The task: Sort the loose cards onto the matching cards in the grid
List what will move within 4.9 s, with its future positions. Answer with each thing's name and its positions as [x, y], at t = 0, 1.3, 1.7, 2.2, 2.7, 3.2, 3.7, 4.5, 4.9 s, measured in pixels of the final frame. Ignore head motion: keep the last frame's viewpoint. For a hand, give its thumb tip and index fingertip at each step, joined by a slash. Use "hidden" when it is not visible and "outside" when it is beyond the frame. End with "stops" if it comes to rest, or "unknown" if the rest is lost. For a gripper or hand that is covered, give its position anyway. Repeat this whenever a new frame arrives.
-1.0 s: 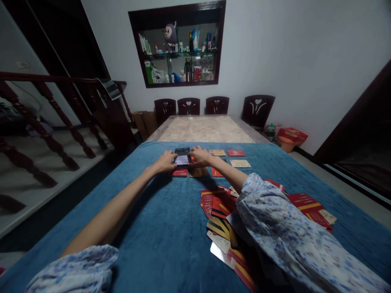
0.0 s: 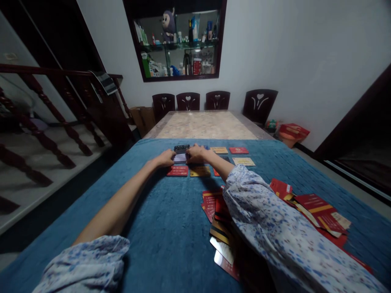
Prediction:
red card: hidden hidden hidden [257, 190] [259, 189] [263, 191] [263, 190] [253, 182] [251, 180]
left hand: [171, 163]/[175, 160] [181, 156]/[183, 158] [195, 164]/[198, 167] [219, 174]/[221, 179] [249, 191]/[249, 193] [259, 203]/[252, 201] [255, 197]/[253, 199] [239, 183]/[246, 185] [234, 181]/[243, 178]
right hand: [187, 164]/[188, 158] [207, 154]/[204, 156] [222, 163]/[221, 165] [253, 179]/[252, 181] [267, 193]/[260, 188] [270, 197]/[260, 191] [272, 194]/[260, 190] [269, 184]/[257, 178] [264, 182]/[253, 173]

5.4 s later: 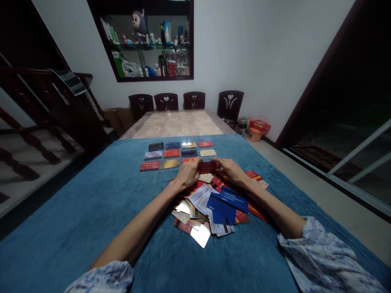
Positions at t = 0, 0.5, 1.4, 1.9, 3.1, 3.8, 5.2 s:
red card: [207, 167] [207, 165] [205, 167] [204, 169] [175, 168] [150, 165] [145, 166]
left hand: [195, 171]/[203, 163] [195, 170]/[202, 162] [196, 173]/[201, 162] [196, 174]/[200, 164] [168, 175]/[175, 166] [145, 172]/[152, 166] [140, 173]/[148, 169]
right hand: [217, 169]/[210, 161] [217, 169]/[208, 160] [213, 172]/[209, 160] [212, 174]/[208, 162] [185, 174]/[182, 165] [161, 172]/[163, 165] [159, 173]/[159, 167]

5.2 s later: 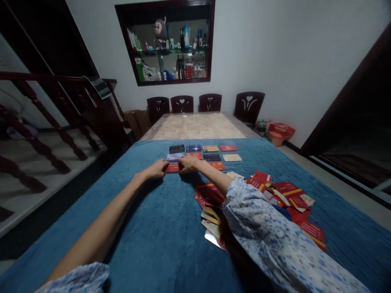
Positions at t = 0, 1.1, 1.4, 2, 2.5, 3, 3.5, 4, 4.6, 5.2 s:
blue card: [282, 212] [282, 212] [282, 212] [282, 212] [281, 216] [277, 213] [266, 203] [266, 200] [269, 199] [269, 187]
left hand: [162, 174]/[170, 170] [172, 168]/[175, 168] [184, 170]/[188, 171] [220, 180]/[222, 183] [256, 207]/[255, 198] [258, 212]/[256, 199] [249, 202]/[247, 192] [246, 199]/[247, 193] [247, 190]/[251, 195] [244, 185]/[249, 190]
right hand: [182, 175]/[181, 169] [208, 166]/[205, 166] [221, 169]/[219, 171] [247, 180]/[247, 183] [264, 188]/[264, 191] [267, 194]/[264, 196] [267, 206]/[259, 194] [268, 207]/[258, 195] [269, 199]/[261, 195] [275, 186]/[271, 189]

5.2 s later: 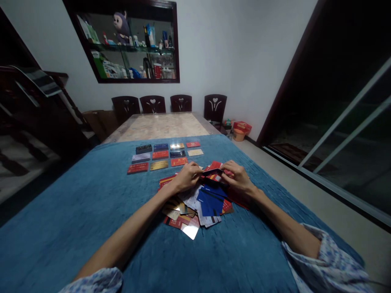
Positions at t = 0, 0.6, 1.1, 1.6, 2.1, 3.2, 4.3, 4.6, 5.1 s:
blue card: [211, 173] [214, 168] [212, 173] [210, 175] [209, 173] [208, 172] [205, 176] [200, 175] [188, 171]
left hand: [200, 175]/[204, 179] [201, 171]/[207, 170] [202, 173]/[209, 171] [200, 175]/[204, 175] [197, 176]/[204, 169] [199, 180]/[203, 167] [196, 183]/[200, 174] [191, 181]/[196, 173] [178, 177]/[182, 170]
right hand: [221, 172]/[219, 175] [222, 167]/[217, 165] [215, 170]/[210, 170] [214, 172]/[210, 170] [218, 175]/[213, 168] [215, 179]/[211, 167] [211, 183]/[209, 174] [207, 181]/[204, 172] [195, 177]/[192, 168]

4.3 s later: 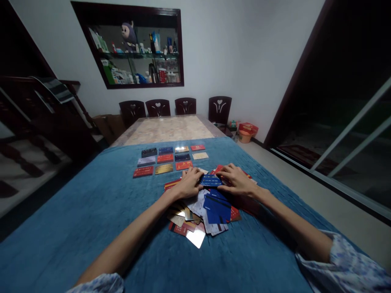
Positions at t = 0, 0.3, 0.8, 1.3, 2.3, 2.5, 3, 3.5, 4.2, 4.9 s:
blue card: [211, 180] [205, 179] [192, 174] [181, 169] [169, 154] [169, 153] [167, 149] stops
left hand: [201, 187]/[206, 178] [196, 185]/[201, 177] [183, 181]/[187, 173] [174, 176]/[177, 169] [163, 160]/[166, 156] [162, 158]/[165, 155] [161, 154]/[163, 151] [160, 154]/[163, 152] [159, 155]/[162, 154] [160, 152]/[164, 148]
right hand: [217, 188]/[215, 178] [213, 186]/[209, 176] [200, 181]/[197, 172] [189, 175]/[187, 168] [175, 159]/[176, 155] [175, 157]/[176, 153] [175, 153]/[173, 149] [173, 154]/[172, 150] [172, 154]/[172, 151] [172, 152]/[172, 147]

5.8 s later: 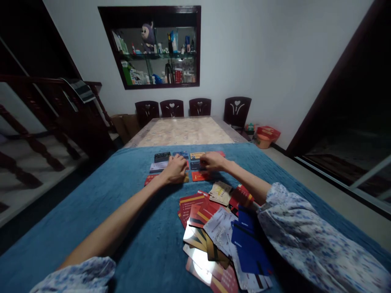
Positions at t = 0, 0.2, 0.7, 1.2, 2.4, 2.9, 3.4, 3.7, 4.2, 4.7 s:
cream card: [222, 191] [222, 191] [222, 191] [222, 191] [215, 189] [214, 187] [213, 186] [215, 184] [218, 181] [219, 182]
left hand: [186, 166]/[186, 169] [190, 170]/[190, 174] [206, 186]/[202, 187] [220, 196]/[209, 196] [204, 184]/[206, 190] [202, 183]/[203, 187] [201, 181]/[201, 185] [204, 182]/[205, 184] [212, 190]/[210, 180] [213, 190]/[210, 181]
right hand: [203, 165]/[203, 165] [209, 170]/[209, 171] [217, 181]/[216, 180] [218, 187]/[213, 187] [224, 189]/[215, 184] [224, 193]/[213, 182] [225, 191]/[215, 184] [226, 189]/[218, 183] [229, 187]/[222, 182] [228, 187]/[222, 179]

